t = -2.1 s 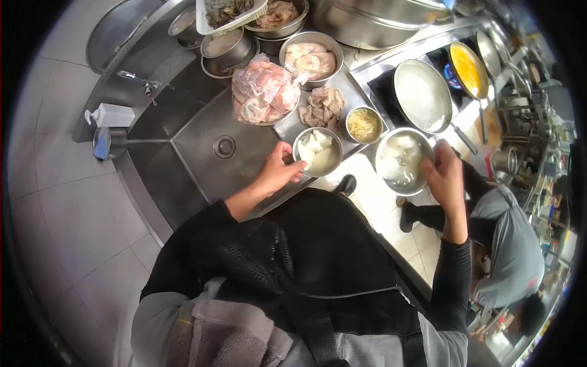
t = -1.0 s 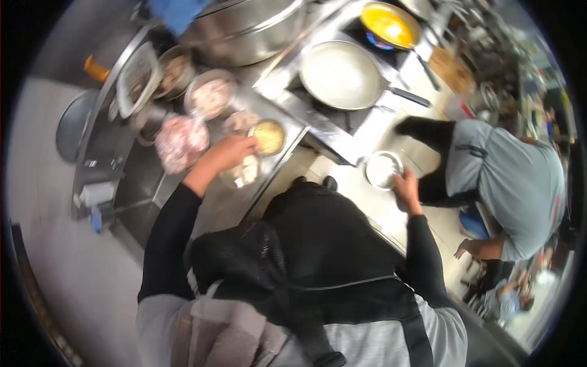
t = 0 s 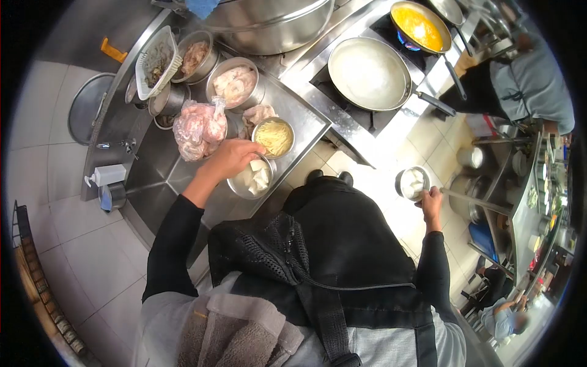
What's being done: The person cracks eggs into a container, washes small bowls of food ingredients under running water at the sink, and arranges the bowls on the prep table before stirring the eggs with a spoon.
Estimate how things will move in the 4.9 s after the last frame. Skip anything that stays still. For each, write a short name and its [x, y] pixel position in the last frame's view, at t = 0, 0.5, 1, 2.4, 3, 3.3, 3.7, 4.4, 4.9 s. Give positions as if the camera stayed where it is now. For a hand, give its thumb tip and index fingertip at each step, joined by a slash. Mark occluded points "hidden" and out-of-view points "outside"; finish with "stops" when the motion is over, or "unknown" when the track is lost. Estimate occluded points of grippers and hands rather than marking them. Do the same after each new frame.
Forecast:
steel bowl of round white pieces: [413, 183] [414, 183] [429, 191] [568, 205] [554, 179] stops
steel bowl of tofu chunks: [250, 177] [238, 183] [315, 136] [539, 106] [554, 124] [557, 130] [558, 145] [558, 143] [553, 130]
small steel bowl of shredded ginger: [273, 138] [252, 136] [335, 82] [545, 108] [557, 120] [562, 135] [564, 156] [562, 175] [555, 169]
left hand: [256, 158]/[261, 152] [234, 158]/[240, 154] [317, 105]/[324, 100] [545, 105]/[546, 107] [558, 122]/[558, 122] [562, 131]/[562, 132] [564, 150]/[563, 151] [564, 143]/[564, 142] [559, 127]/[558, 125]
right hand: [424, 189]/[426, 195] [425, 191]/[425, 194] [436, 201]/[436, 204] [569, 215]/[569, 217] [556, 187]/[555, 187] [555, 185]/[554, 187] [565, 163]/[564, 165] [563, 182]/[562, 183] [556, 176]/[555, 177]

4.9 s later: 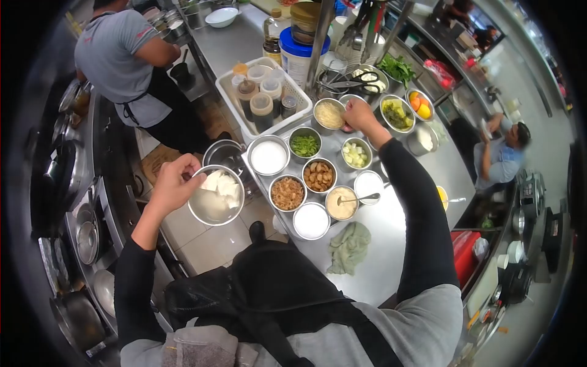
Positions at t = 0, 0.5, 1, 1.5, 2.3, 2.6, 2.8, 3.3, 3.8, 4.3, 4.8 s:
steel bowl of tofu chunks: [216, 195] [267, 165] [439, 141] [426, 164] [408, 150] stops
small steel bowl of shredded ginger: [328, 116] [331, 127] stops
green wiping cloth: [349, 247] [349, 247] [349, 247] [349, 247] [349, 247] [349, 247] [349, 247] [382, 240] [351, 282] [381, 291] [393, 234]
left hand: [202, 175]/[195, 173] [251, 146]/[245, 141] [434, 116]/[432, 111] [379, 122]/[379, 109] [294, 131]/[294, 126] [288, 133]/[284, 126] [253, 157]/[250, 151] [230, 247]/[228, 243] [265, 285]/[264, 283] [396, 294]/[395, 275] [397, 243]/[402, 229]
right hand: [344, 115]/[346, 114] [336, 112]/[341, 112] [464, 148]/[467, 148] [437, 171]/[439, 170] [384, 201]/[381, 201] [383, 195]/[379, 194] [381, 189]/[380, 193] [387, 246]/[391, 239] [358, 293]/[363, 284] [414, 326]/[414, 318] [454, 276]/[454, 274]

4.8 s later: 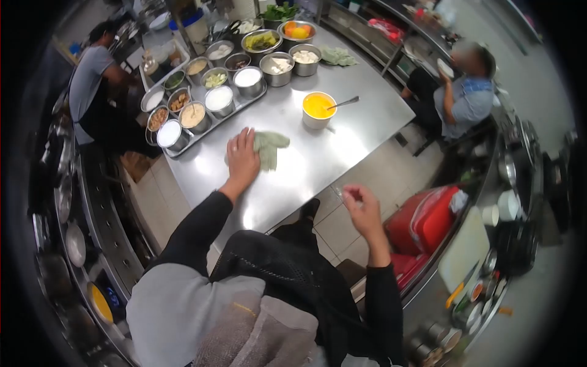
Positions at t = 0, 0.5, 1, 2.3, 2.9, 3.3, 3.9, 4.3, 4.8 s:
green wiping cloth: [261, 149] [258, 128] [258, 128] [258, 128] [258, 128] [258, 128] [258, 128] [258, 128] [260, 133]
metal stirring spoon: [343, 103] [331, 104] [334, 106] [337, 106] [337, 112] [336, 115] [338, 111] [338, 109] [346, 100]
left hand: [255, 151]/[253, 132] [327, 118]/[297, 91] [327, 122]/[300, 95] [334, 117]/[308, 91] [337, 119]/[308, 98] [325, 120]/[307, 87] [331, 118]/[308, 95] [335, 115]/[307, 92] [267, 141]/[257, 131]
right hand: [348, 193]/[349, 190] [339, 101]/[338, 97] [339, 102]/[341, 103] [344, 100]/[346, 101] [340, 108]/[341, 108] [342, 109]/[344, 109] [342, 107]/[344, 105] [343, 107]/[345, 106] [338, 109]/[339, 115]

